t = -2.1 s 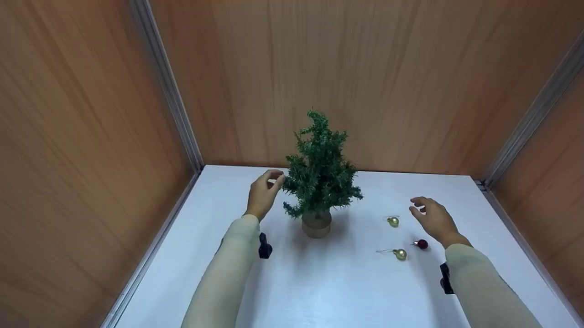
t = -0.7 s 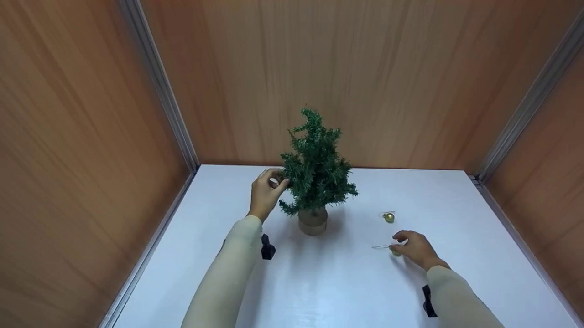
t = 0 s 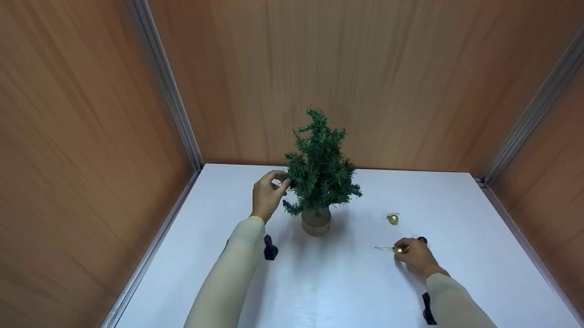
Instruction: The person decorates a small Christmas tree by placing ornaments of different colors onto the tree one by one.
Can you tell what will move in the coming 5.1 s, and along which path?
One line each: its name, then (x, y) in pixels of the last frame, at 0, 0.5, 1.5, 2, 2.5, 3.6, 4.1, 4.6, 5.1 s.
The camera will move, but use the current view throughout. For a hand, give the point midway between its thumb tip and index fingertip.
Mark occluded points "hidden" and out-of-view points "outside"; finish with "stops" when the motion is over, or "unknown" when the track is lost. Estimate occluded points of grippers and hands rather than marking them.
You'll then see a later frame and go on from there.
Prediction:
gold ball ornament: (400, 251) (400, 250) (405, 231) (409, 223) (415, 214) (422, 186) (426, 180) (423, 180) (417, 180)
right hand: (391, 251) (393, 250) (396, 232) (399, 224) (406, 214) (413, 185) (418, 181) (415, 181) (411, 181)

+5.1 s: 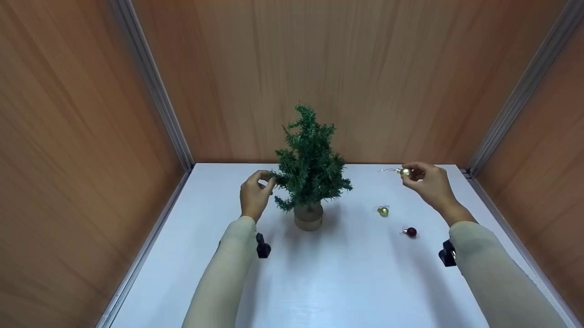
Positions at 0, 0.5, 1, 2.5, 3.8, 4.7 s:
gold ball ornament: (405, 171) (401, 170) (397, 168) (379, 171) (366, 176) (354, 176)
right hand: (399, 173) (394, 171) (390, 171) (374, 172) (359, 177) (348, 176)

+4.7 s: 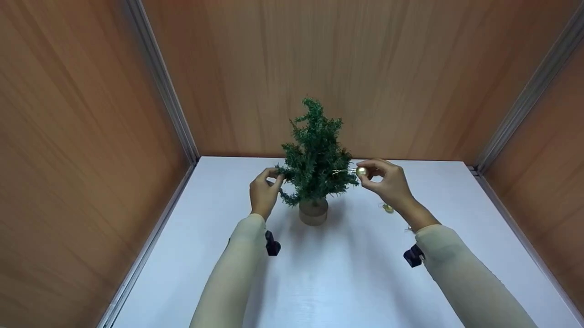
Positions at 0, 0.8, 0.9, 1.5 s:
gold ball ornament: (361, 171) (350, 173) (349, 173) (340, 172)
right hand: (355, 171) (344, 172) (342, 172) (333, 172)

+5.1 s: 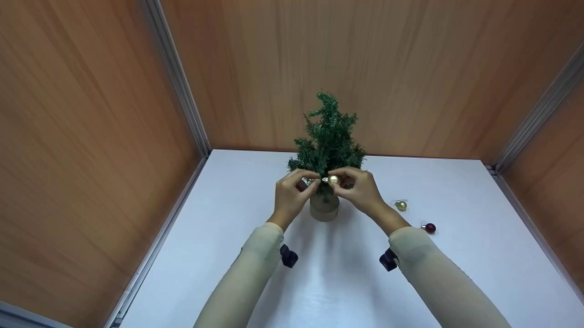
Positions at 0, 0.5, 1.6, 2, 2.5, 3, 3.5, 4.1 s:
gold ball ornament: (334, 180) (333, 181) (332, 187) (330, 190) (331, 190) (326, 194) stops

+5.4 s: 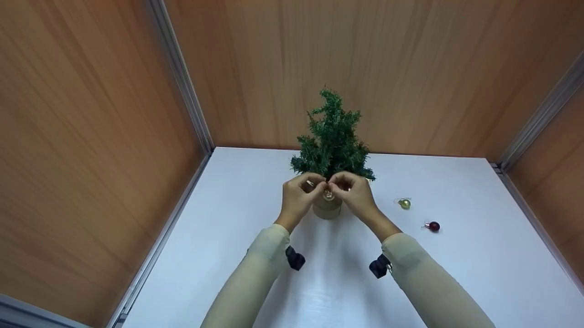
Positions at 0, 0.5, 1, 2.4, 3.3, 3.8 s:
gold ball ornament: (328, 195) (325, 196) (320, 194) (318, 194) (316, 193) (313, 192)
left hand: (321, 181) (316, 180) (311, 179) (305, 177) (303, 174) (303, 173)
right hand: (326, 185) (321, 184) (316, 183) (313, 180) unknown

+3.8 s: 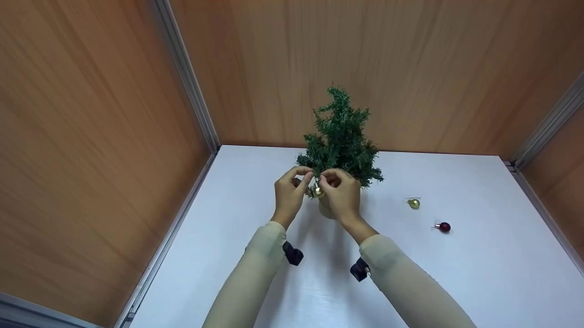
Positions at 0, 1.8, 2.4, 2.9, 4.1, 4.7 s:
left hand: (308, 172) (305, 177) (298, 181) stops

